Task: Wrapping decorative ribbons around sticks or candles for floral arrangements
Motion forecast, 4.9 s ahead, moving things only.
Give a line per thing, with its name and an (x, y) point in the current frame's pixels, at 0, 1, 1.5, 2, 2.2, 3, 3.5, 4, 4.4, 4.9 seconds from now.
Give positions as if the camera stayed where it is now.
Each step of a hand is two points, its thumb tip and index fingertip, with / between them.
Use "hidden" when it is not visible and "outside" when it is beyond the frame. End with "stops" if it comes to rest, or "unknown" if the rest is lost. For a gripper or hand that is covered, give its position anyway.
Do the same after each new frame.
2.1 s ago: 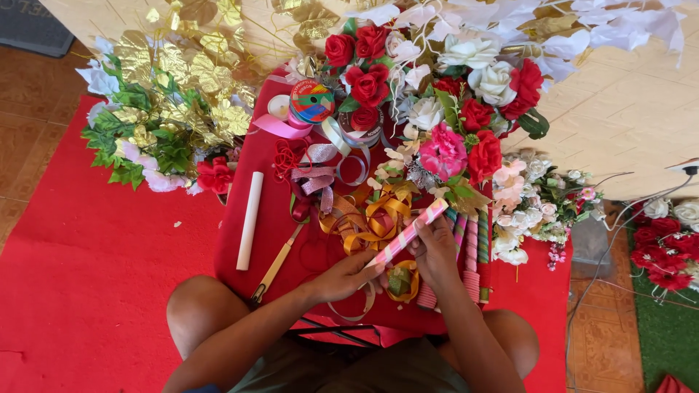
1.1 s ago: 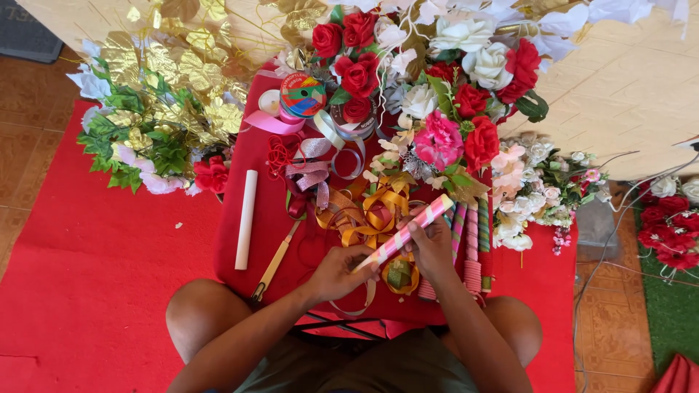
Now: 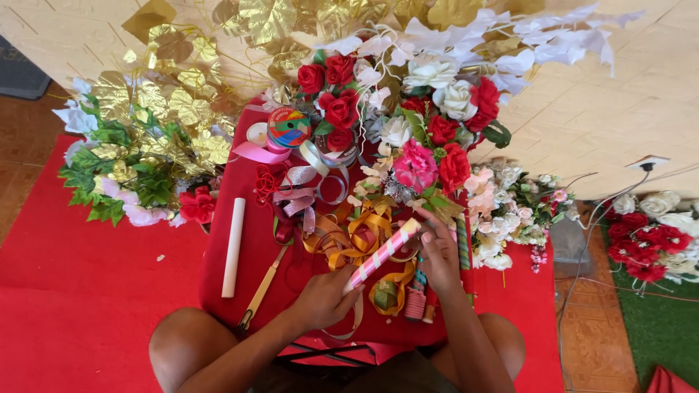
pink-and-white striped stick: (379, 258) (379, 251) (377, 251) (385, 256) (375, 260) (292, 242) (269, 251) (278, 257) (281, 257) (299, 287)
olive-green ribbon: (386, 295) (386, 295) (386, 295) (386, 295) (386, 295) (386, 295) (386, 295) (386, 295) (388, 287) (361, 297)
left hand: (360, 289)/(359, 273) (361, 285)/(367, 268) (361, 284)/(371, 296) (349, 260)/(367, 257) (365, 272)/(376, 264) (275, 250)/(292, 226) (257, 237)/(263, 226) (270, 241)/(277, 232) (274, 240)/(280, 231) (317, 290)/(323, 263)
right hand: (425, 235)/(418, 210) (433, 228)/(410, 212) (379, 251)/(374, 236) (392, 243)/(390, 238) (380, 250)/(379, 242) (339, 284)/(323, 278) (349, 312)/(346, 295) (382, 307)/(383, 301) (376, 301)/(389, 297) (352, 322)/(356, 315)

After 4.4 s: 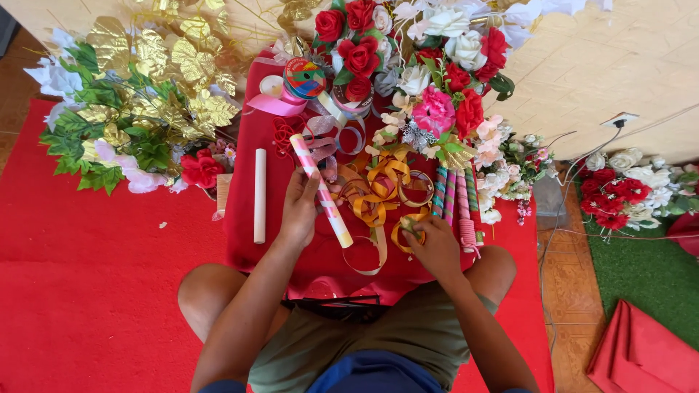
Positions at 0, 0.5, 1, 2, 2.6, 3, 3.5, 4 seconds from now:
pink-and-white striped stick: (321, 191) (345, 214) (351, 222) (335, 209) (281, 178) (280, 170) (281, 171) (278, 176)
olive-green ribbon: (408, 226) (394, 227) (381, 228) (398, 208) hidden hidden hidden hidden
left hand: (316, 174)/(317, 167) (365, 214)/(365, 192) (375, 224)/(372, 205) (358, 201)/(354, 189) (292, 161)/(288, 154) (290, 152)/(285, 145) stops
right hand: (403, 235)/(414, 231) (396, 242)/(398, 237) (379, 241)/(382, 242) (408, 231)/(409, 220) (406, 214)/(415, 218) (361, 183)/(358, 180) (348, 168)/(351, 166) (360, 168)/(358, 158)

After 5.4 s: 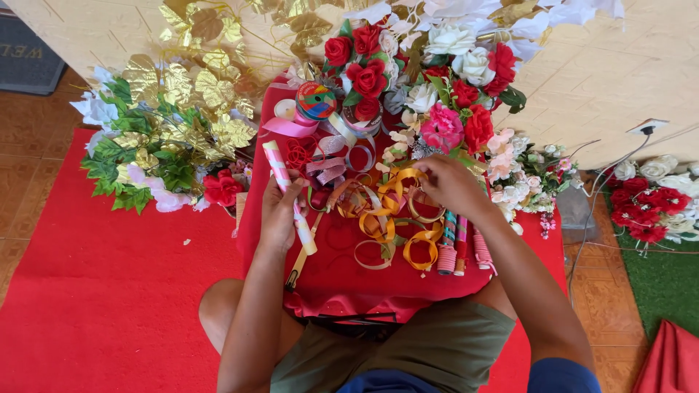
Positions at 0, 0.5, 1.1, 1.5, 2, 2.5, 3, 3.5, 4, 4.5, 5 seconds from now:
pink-and-white striped stick: (289, 198) (293, 197) (323, 196) (377, 183) (390, 190) (381, 199) (393, 202) (392, 204) (402, 210) (407, 216) (405, 215)
long golden-orange satin ribbon: (391, 199) (413, 169) (404, 210) (412, 199) (411, 194) (400, 198) (412, 197) (414, 202) (422, 219) stops
left hand: (301, 179)/(296, 173) (306, 181)/(302, 175) (338, 181)/(334, 172) (398, 173)/(393, 157) (416, 186)/(406, 169) (404, 199)/(397, 184) (414, 207)/(410, 191) (414, 208)/(410, 194) (414, 201)/(409, 184) (421, 216)/(414, 193) (420, 217)/(413, 193)
right hand: (422, 182)/(415, 168) (510, 159)/(515, 145) (463, 185)/(453, 176) (447, 174)/(432, 171) (427, 175)/(411, 171) (430, 182)/(429, 170) (414, 192)/(414, 191) (426, 188)/(430, 185) (432, 187)/(430, 190) (424, 187)/(424, 190) (422, 186)/(426, 187)

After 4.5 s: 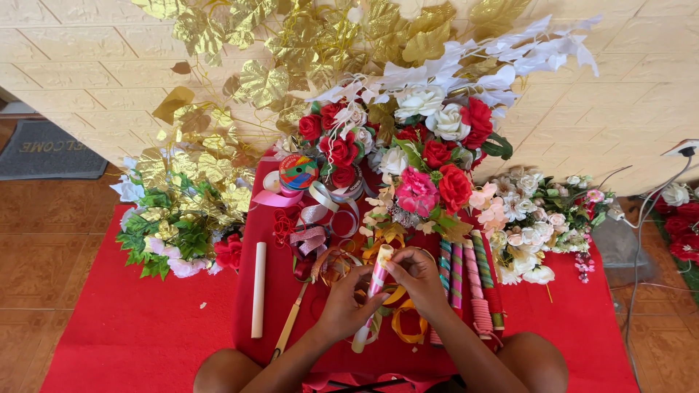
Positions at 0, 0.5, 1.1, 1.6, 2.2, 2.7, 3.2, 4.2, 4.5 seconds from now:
pink-and-white striped stick: (372, 296) (372, 294) (360, 288) (371, 296) (370, 295) (369, 297) (371, 295) stops
left hand: (387, 296)/(380, 269) (387, 297)/(378, 270) (369, 276)/(365, 260) (385, 289)/(380, 266) (385, 295)/(374, 268) stops
right hand: (389, 264)/(390, 266) (389, 261)/(394, 261) (404, 258)/(407, 261) (387, 263)/(393, 268) (387, 262)/(388, 253) (385, 264)/(383, 246) (385, 266)/(382, 250) stops

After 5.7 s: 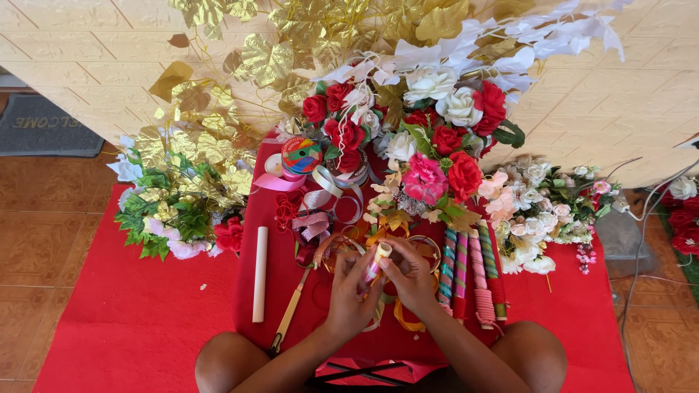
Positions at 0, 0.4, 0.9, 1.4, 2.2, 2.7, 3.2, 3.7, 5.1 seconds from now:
pink-and-white striped stick: (371, 273) (366, 266) (354, 282) (355, 287) (352, 290) (352, 281) (350, 281) (351, 279) (354, 289)
left hand: (382, 277)/(372, 246) (373, 270)/(366, 237) (366, 264)/(362, 231) (365, 270)/(365, 236) (357, 271)/(367, 242) (357, 264)/(359, 240) (364, 264)/(360, 240) (362, 261)/(361, 240) (373, 274)/(376, 264)
right hand: (383, 259)/(378, 240) (379, 261)/(384, 235) (384, 264)/(379, 266) (382, 260)/(378, 265) (381, 258)/(379, 264) (380, 257)/(379, 263) (379, 260)/(378, 264) (378, 259)/(376, 264) (385, 266)/(382, 239)

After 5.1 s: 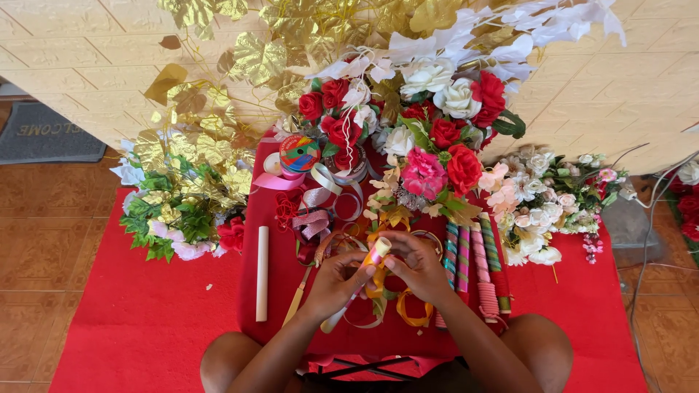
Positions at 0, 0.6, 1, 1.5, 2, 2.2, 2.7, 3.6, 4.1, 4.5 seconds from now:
pink-and-white striped stick: (355, 285) (364, 281) (357, 283) (361, 290) (319, 322) (324, 321) (318, 296) (282, 271) (274, 291) (274, 291)
long golden-orange satin ribbon: (378, 278) (378, 283) (378, 279) (377, 298) (387, 316) (388, 300) (383, 298) (384, 313) (385, 328) (376, 322)
left hand: (374, 269)/(377, 259) (381, 273)/(382, 262) (374, 266)/(376, 256) (381, 296)/(374, 271) (356, 304)/(359, 307) (360, 302)/(363, 304) (347, 281)/(353, 280) (285, 252)/(269, 232) (334, 311)/(327, 296) (387, 355)/(391, 354)
right hand: (385, 261)/(382, 233) (383, 256)/(379, 245) (390, 249)/(385, 224) (381, 278)/(379, 256) (386, 320)/(378, 288) (373, 334)/(389, 282) (395, 303)/(393, 301) (438, 305)/(435, 307) (417, 344)/(412, 339) (388, 369)/(386, 366)

